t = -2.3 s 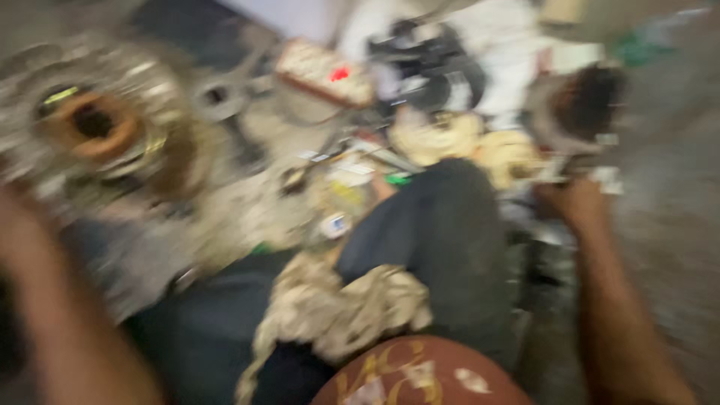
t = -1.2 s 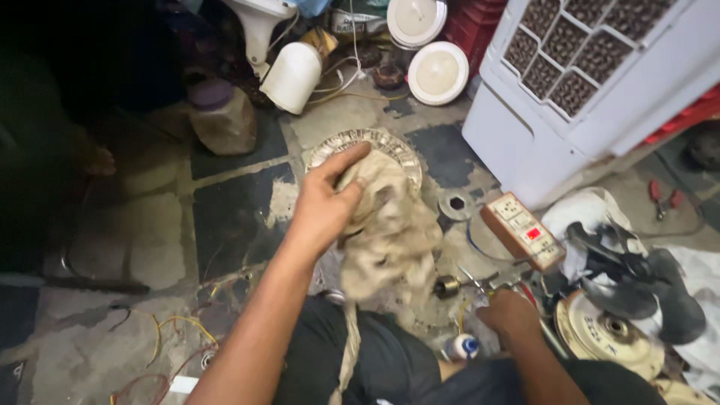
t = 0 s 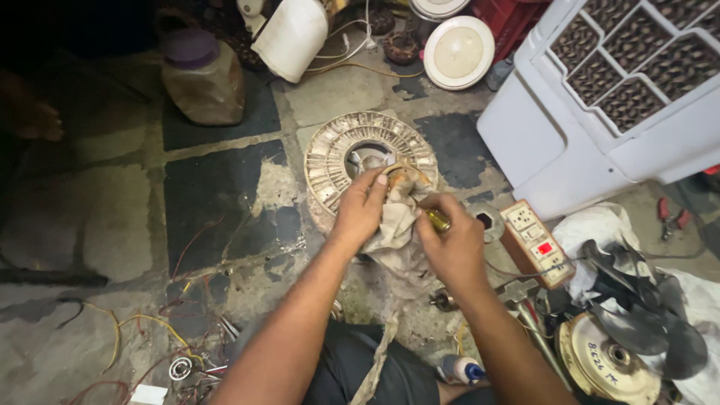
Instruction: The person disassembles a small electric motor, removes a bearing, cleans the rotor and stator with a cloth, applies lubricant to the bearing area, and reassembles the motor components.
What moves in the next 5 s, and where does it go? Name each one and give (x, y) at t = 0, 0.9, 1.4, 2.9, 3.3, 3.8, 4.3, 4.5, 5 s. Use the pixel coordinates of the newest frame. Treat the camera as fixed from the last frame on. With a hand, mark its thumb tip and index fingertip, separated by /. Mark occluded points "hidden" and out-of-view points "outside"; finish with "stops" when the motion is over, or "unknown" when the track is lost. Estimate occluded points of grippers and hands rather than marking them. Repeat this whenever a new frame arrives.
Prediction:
motor housing with copper stator windings: (403, 183) (401, 191) (414, 205) (436, 241) (424, 243) (417, 239) (425, 251) (424, 252) (358, 196)
dirty beige cloth rag: (399, 231) (404, 250) (411, 267) (415, 308) (405, 305) (381, 320) (386, 329) (406, 336) (396, 240)
yellow screwdriver: (434, 217) (461, 284) (465, 208) (508, 229) (504, 255) (458, 227) (469, 230) (478, 231) (479, 321)
left hand: (387, 169)/(391, 159) (365, 178)/(373, 164) (390, 192)/(380, 156) (407, 240)/(426, 181) (403, 243)/(417, 178) (411, 255)/(412, 184) (419, 266)/(423, 200) (422, 248)/(424, 195) (321, 178)/(365, 167)
right hand: (420, 214)/(423, 207) (433, 270)/(441, 247) (445, 216)/(452, 195) (496, 258)/(500, 229) (485, 272)/(492, 237) (469, 247)/(440, 227) (476, 256)/(449, 236) (465, 244)/(446, 230) (425, 332)/(463, 287)

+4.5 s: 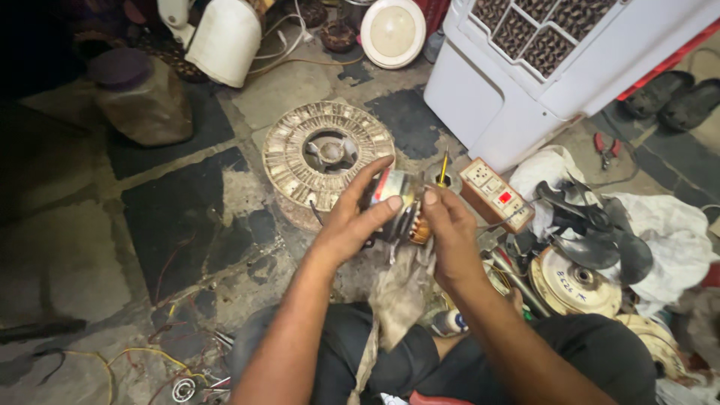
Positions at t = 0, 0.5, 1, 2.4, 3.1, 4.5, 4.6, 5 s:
motor housing with copper stator windings: (399, 208) (328, 172) (388, 202) (376, 189) (375, 192) (395, 196) (396, 196) (370, 186)
dirty beige cloth rag: (399, 290) (373, 209) (409, 241) (382, 262) (422, 290) (418, 242) (415, 250) (431, 316)
yellow screwdriver: (442, 180) (458, 255) (453, 250) (448, 245) hidden (457, 230) (476, 238) (464, 266)
left hand: (397, 205)/(389, 160) (290, 164)/(330, 147) (351, 173)/(383, 162) (334, 185)/(382, 171) (331, 174)/(382, 157) (351, 181)/(398, 171) (349, 180)/(397, 169) (324, 169)/(369, 148)
right hand: (434, 194)/(415, 188) (415, 279)/(440, 231) (426, 267)/(443, 226) (439, 250)/(446, 224) (431, 329)/(441, 290) (459, 243)/(455, 218) (473, 246)/(475, 221) (481, 263)/(473, 253)

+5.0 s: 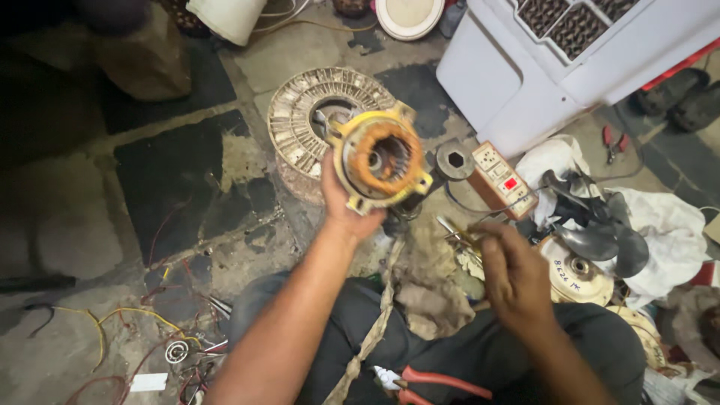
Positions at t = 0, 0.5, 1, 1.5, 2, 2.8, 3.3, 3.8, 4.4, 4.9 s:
motor housing with copper stator windings: (379, 158) (359, 143) (374, 154) (389, 157) (403, 167) (401, 166) (410, 178) (408, 175) (407, 174) (412, 180)
dirty beige cloth rag: (430, 292) (422, 275) (388, 176) (412, 189) (411, 192) (414, 195) (421, 204) (419, 205) (416, 212) (420, 230)
yellow screwdriver: (467, 245) (466, 298) (419, 186) (451, 197) (445, 193) (435, 185) hidden hidden hidden hidden
left hand: (333, 136)/(382, 118) (308, 109)/(347, 94) (334, 126)/(384, 118) (354, 133)/(400, 126) (366, 131)/(398, 128) (365, 129)/(388, 126) (383, 135)/(397, 136) (385, 134)/(397, 136) (384, 136)/(399, 130) (397, 151)/(403, 135)
right hand: (485, 244)/(477, 233) (445, 289)/(445, 286) (403, 205)/(389, 164) (463, 214)/(461, 195) (429, 189)/(433, 176) (432, 194)/(434, 177) (433, 194)/(436, 181) (437, 196)/(435, 179) (434, 200)/(430, 183) (437, 196)/(422, 212)

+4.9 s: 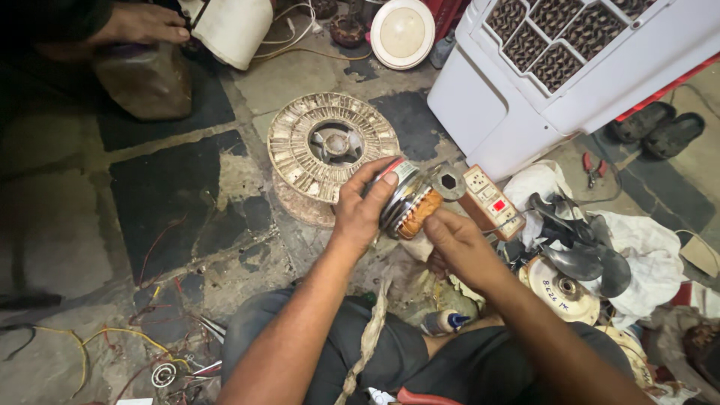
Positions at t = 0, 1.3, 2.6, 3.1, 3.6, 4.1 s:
motor housing with copper stator windings: (407, 201) (399, 195) (382, 178) (394, 187) (389, 211) (395, 246)
dirty beige cloth rag: (414, 250) (407, 244) (403, 307) stops
yellow screwdriver: hidden hidden (436, 284) (451, 337) outside outside
left hand: (393, 174)/(399, 158) (381, 168)/(394, 156) (333, 156)/(378, 143) (359, 161)/(407, 158) (353, 185)/(400, 177) (357, 214)/(407, 206)
right hand: (431, 217)/(416, 233) (419, 214)/(406, 224) (415, 294)/(436, 283) (436, 348)/(447, 347) outside/(441, 404) (438, 339)/(444, 311)

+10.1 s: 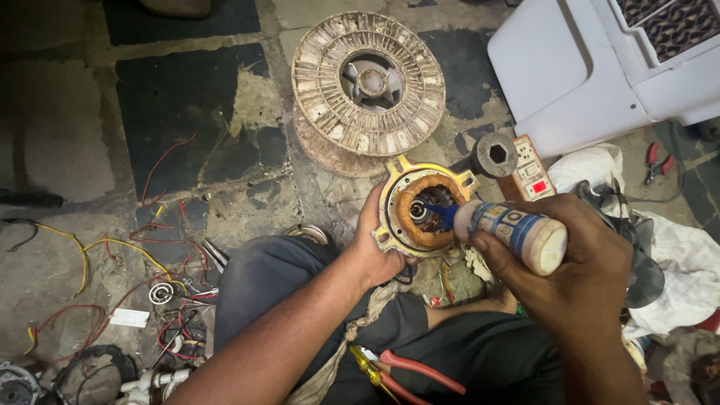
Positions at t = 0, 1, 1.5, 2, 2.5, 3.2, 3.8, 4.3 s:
motor housing with copper stator windings: (425, 208) (426, 209) (426, 206) (381, 176) (350, 165) (364, 168) (380, 174) (388, 171)
white oil bottle with blue nozzle: (506, 233) (506, 236) (504, 219) (529, 238) (449, 290) (455, 293) stops
metal rotor with shaft: hidden hidden hidden (442, 234) (442, 234) (440, 238) (506, 225) (430, 189)
left hand: (386, 175)/(440, 179) (384, 173)/(440, 180) (381, 171)/(437, 176) (329, 153)/(376, 141) (301, 145)/(345, 129) (319, 137)/(361, 125) (336, 143)/(377, 133) (346, 145)/(387, 137)
right hand: (482, 232)/(517, 219) (485, 238)/(518, 224) (481, 228)/(517, 211) (511, 270)/(520, 227) (443, 297)/(441, 260) (438, 215)/(437, 235) (508, 236)/(502, 212) (418, 218)/(453, 166)

